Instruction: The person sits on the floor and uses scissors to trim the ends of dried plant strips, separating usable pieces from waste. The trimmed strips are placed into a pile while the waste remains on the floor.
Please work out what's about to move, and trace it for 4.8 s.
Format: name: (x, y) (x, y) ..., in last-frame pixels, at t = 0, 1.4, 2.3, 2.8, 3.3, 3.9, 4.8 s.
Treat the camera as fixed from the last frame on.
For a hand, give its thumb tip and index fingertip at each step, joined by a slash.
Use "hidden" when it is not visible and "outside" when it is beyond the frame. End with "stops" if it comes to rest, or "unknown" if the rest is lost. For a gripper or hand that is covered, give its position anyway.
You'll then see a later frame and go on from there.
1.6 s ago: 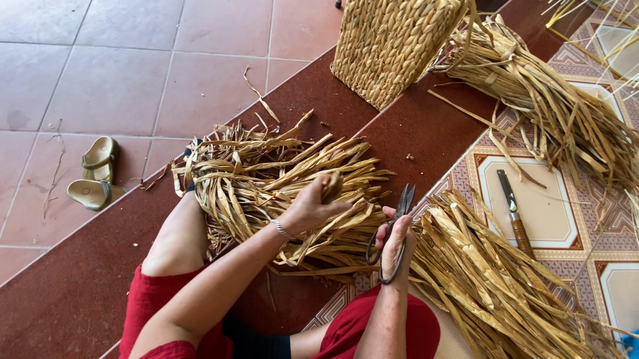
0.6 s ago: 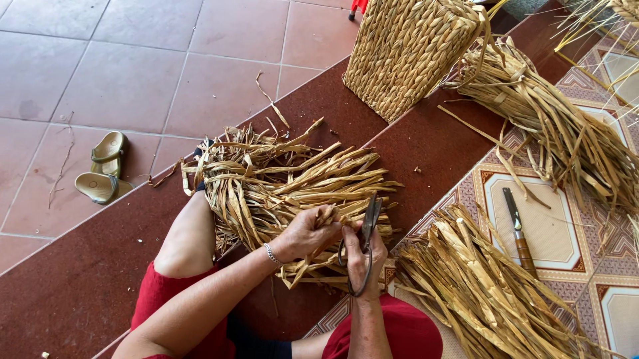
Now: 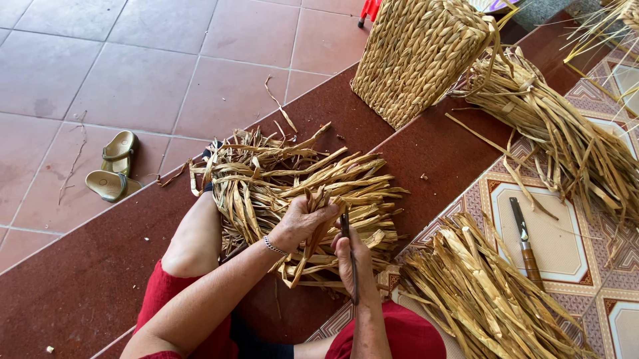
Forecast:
black metal scissors: (350, 253) (396, 249) (376, 241) (351, 255) (344, 251) (375, 245) (385, 248)
thick bunch of dried plant strips: (313, 209) (314, 208) (328, 226) (318, 211) (316, 212) (312, 208) (332, 209)
left hand: (335, 209)/(333, 215) (335, 213)/(334, 210) (349, 231)/(342, 236) (338, 212)/(333, 222) (336, 214)/(330, 223) (331, 208)/(331, 218) (349, 218)/(343, 218)
right hand: (344, 238)/(335, 224) (381, 236)/(390, 239) (360, 233)/(361, 229) (347, 238)/(335, 225) (341, 237)/(336, 238) (387, 235)/(361, 233) (388, 232)/(370, 229)

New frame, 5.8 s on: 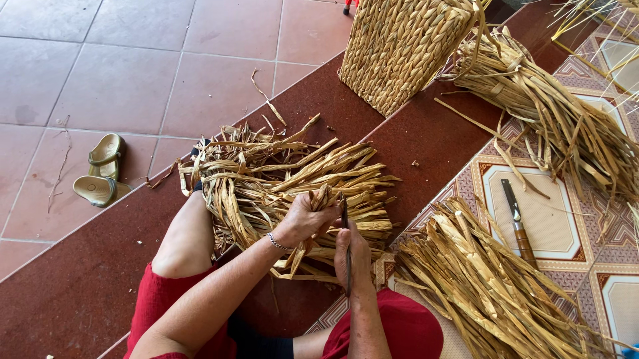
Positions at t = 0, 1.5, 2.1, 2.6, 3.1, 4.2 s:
black metal scissors: (346, 242) (382, 235) (386, 236) (354, 242) (352, 241) (398, 239)
thick bunch of dried plant strips: (318, 204) (325, 217) (327, 213) (318, 200) (320, 203) (333, 210)
right hand: (346, 231)/(339, 219) (372, 222)/(376, 225) (375, 221)/(375, 225) (351, 225)/(336, 222) (354, 226)/(335, 226) (413, 224)/(390, 217)

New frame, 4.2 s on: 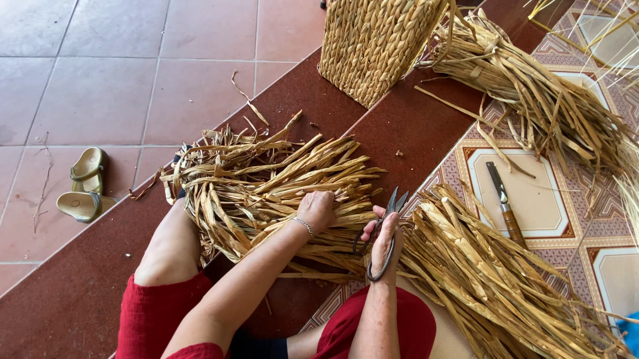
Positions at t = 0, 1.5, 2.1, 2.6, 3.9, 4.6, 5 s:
black metal scissors: (383, 231) (391, 232) (345, 237) (337, 240) (333, 241) (386, 233) (410, 236)
thick bunch of dried plant strips: (319, 206) (323, 197) (309, 202) (301, 203) (300, 205) (303, 207) (325, 224)
left hand: (333, 211)/(329, 205) (336, 197)/(332, 197) (324, 207)/(322, 209) (321, 208)/(320, 210) (320, 210)/(321, 209) (324, 214)/(326, 210) (337, 227)/(335, 220)
right hand: (397, 215)/(375, 209) (381, 217)/(381, 210) (339, 219)/(327, 217) (331, 224)/(320, 220) (332, 228)/(320, 240) (401, 219)/(373, 214) (426, 221)/(400, 215)

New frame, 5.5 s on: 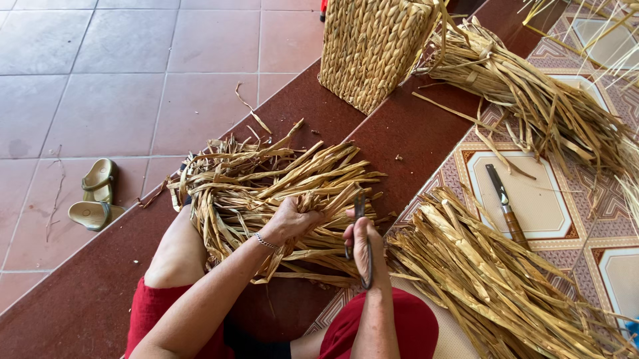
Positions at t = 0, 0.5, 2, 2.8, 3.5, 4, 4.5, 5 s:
black metal scissors: (361, 237) (348, 239) (331, 242) (338, 208) (350, 238) stops
thick bunch of dried plant strips: (304, 206) (295, 208) (294, 215) (221, 201) (96, 148) (13, 155) outside outside
left hand: (323, 215)/(322, 215) (316, 214)/(316, 214) (316, 220)/(317, 217) (234, 171)/(237, 176) (0, 57)/outside unknown
right hand: (365, 219)/(347, 212) (345, 221)/(338, 220) (333, 231)/(322, 239) (305, 242)/(329, 206) (274, 236)/(276, 207) (278, 239)/(276, 208) (260, 268)/(272, 212) (207, 217)/(208, 186)

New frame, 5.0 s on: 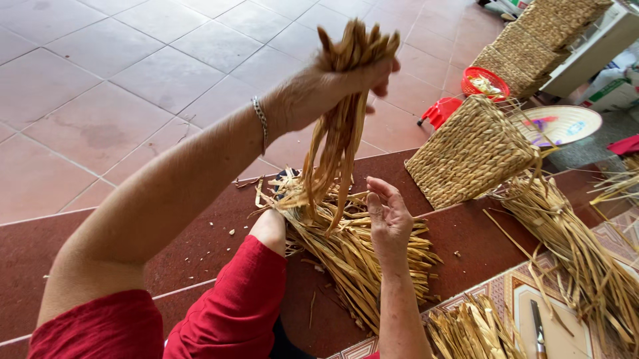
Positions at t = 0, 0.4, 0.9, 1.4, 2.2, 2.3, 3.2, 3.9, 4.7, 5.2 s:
black metal scissors: (394, 283) (394, 283) (394, 283) (394, 283) (394, 283) (394, 283) (394, 283) (394, 283) (394, 283) (383, 273)
thick bunch of dried plant strips: (341, 120) (362, 153) (346, 155) (330, 143) (222, 100) (227, 100) (324, 134) (385, 254) hidden hidden
left hand: (384, 68)/(392, 75) (408, 123)/(421, 132) (391, 130)/(402, 139) (365, 109)/(364, 127) outside/(255, 8) outside (246, 4)/(247, 11) (318, 198)/(312, 171) (340, 216)/(336, 222) (344, 220)/(348, 215)
right hand: (366, 196)/(368, 181) (360, 206)/(373, 183) (369, 203)/(358, 208) (363, 213)/(361, 217) (392, 175)/(419, 162) (371, 180)/(393, 165) (389, 227)/(388, 220) (411, 249)/(405, 254) (427, 241)/(439, 240) (379, 277)/(395, 268)

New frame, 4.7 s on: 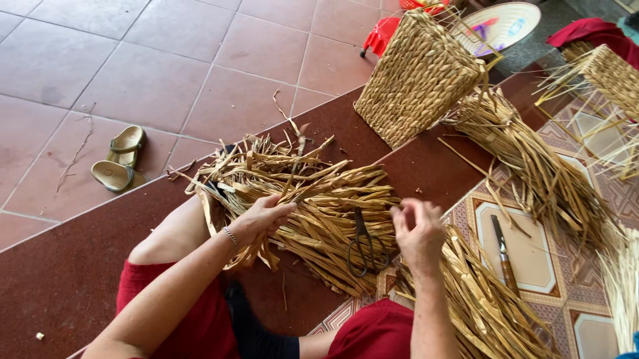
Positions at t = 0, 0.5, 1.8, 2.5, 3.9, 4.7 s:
black metal scissors: (363, 244) (355, 244) (338, 244) (336, 242) (336, 247) (357, 225)
thin bunch of dried plant strips: (290, 197) (287, 195) (294, 196) (305, 206) (307, 208) (311, 219)
left hand: (293, 204)/(290, 211) (298, 208)/(303, 199) (297, 198)/(306, 207) (306, 215)/(304, 210) (309, 217)/(307, 212) (309, 227)/(308, 222)
right hand: (393, 209)/(404, 205) (352, 248)/(367, 235) (334, 249)/(333, 222) (321, 250)/(337, 216) (330, 244)/(332, 225) (357, 224)/(348, 206)

